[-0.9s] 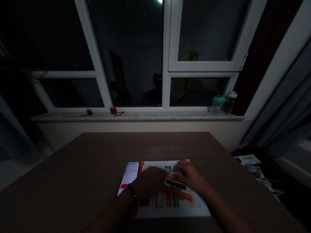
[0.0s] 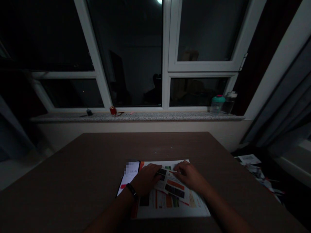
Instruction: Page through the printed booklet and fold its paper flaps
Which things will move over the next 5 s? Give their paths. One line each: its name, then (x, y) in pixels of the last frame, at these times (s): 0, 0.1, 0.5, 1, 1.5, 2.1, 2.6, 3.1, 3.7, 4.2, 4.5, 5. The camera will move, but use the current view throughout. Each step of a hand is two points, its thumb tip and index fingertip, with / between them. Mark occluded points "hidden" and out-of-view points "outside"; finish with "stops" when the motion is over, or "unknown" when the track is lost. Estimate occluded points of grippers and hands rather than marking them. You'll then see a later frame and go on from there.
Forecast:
folded printed paper sheet: (171, 184) (170, 185) (170, 179) (172, 191) (168, 181) (167, 181) (166, 179) (167, 175) (170, 177) (169, 179) (170, 183) (172, 179)
left hand: (158, 177)/(163, 168) (158, 177)/(163, 169) (160, 177)/(165, 175) (159, 183)/(164, 174) (161, 170)/(161, 171) (162, 169)/(161, 172) (164, 173)/(166, 174) (169, 180)/(168, 175) (166, 175)/(167, 176) (164, 173)/(166, 170) (164, 171)/(167, 169) (162, 170)/(164, 166)
right hand: (176, 173)/(175, 173) (176, 174)/(175, 173) (175, 172)/(174, 171) (176, 175)/(177, 178) (175, 169)/(176, 172) (175, 170)/(176, 173) (171, 175)/(171, 176) (170, 175)/(171, 176) (169, 177)/(169, 173) (176, 167)/(177, 171) (175, 164)/(176, 168) (177, 162)/(177, 166)

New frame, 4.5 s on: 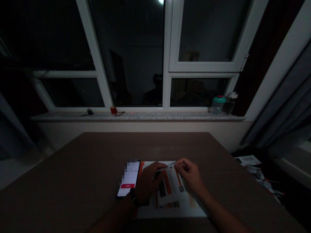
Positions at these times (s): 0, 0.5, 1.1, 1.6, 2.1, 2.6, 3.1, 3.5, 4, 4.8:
left hand: (165, 171)/(167, 169) (162, 170)/(164, 166) (161, 175)/(162, 174) (160, 177)/(161, 176) (159, 177)/(160, 176) (161, 176)/(159, 176) (155, 174)/(158, 176) (156, 173)/(160, 174) (168, 190)/(170, 175) (166, 191)/(171, 177)
right hand: (176, 164)/(177, 168) (177, 162)/(177, 166) (176, 169)/(176, 172) (175, 171)/(175, 173) (171, 178)/(173, 173) (170, 184)/(169, 176) (170, 188)/(166, 180) (170, 201)/(166, 178) (170, 188)/(167, 176) (180, 170)/(179, 171)

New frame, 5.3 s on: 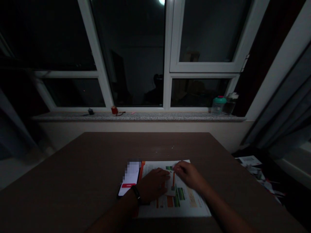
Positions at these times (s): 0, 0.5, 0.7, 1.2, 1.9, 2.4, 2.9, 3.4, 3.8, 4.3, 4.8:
left hand: (167, 191)/(173, 181) (168, 189)/(174, 183) (165, 187)/(173, 184) (165, 187)/(171, 184) (162, 185)/(170, 177) (164, 184)/(170, 176) (164, 184)/(170, 178) (165, 187)/(170, 179) (165, 187)/(168, 179) (163, 186)/(166, 179) (164, 187)/(170, 173)
right hand: (177, 170)/(175, 170) (173, 175)/(175, 175) (176, 172)/(178, 173) (174, 174)/(175, 175) (174, 177)/(173, 177) (171, 185)/(172, 185) (171, 193)/(172, 192) (171, 185)/(172, 185) (175, 178)/(175, 177) (182, 171)/(180, 170) (177, 174)/(175, 173)

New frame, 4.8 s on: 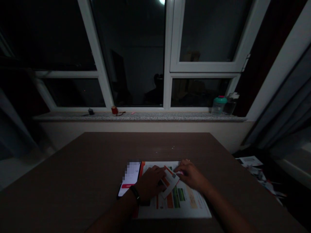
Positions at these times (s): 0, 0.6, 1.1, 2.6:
left hand: (164, 188)/(170, 173) (164, 189)/(169, 174) (166, 188)/(169, 175) (165, 194)/(168, 179)
right hand: (177, 174)/(175, 173) (176, 172)/(172, 174) (173, 176)/(169, 172) (169, 181)/(164, 177)

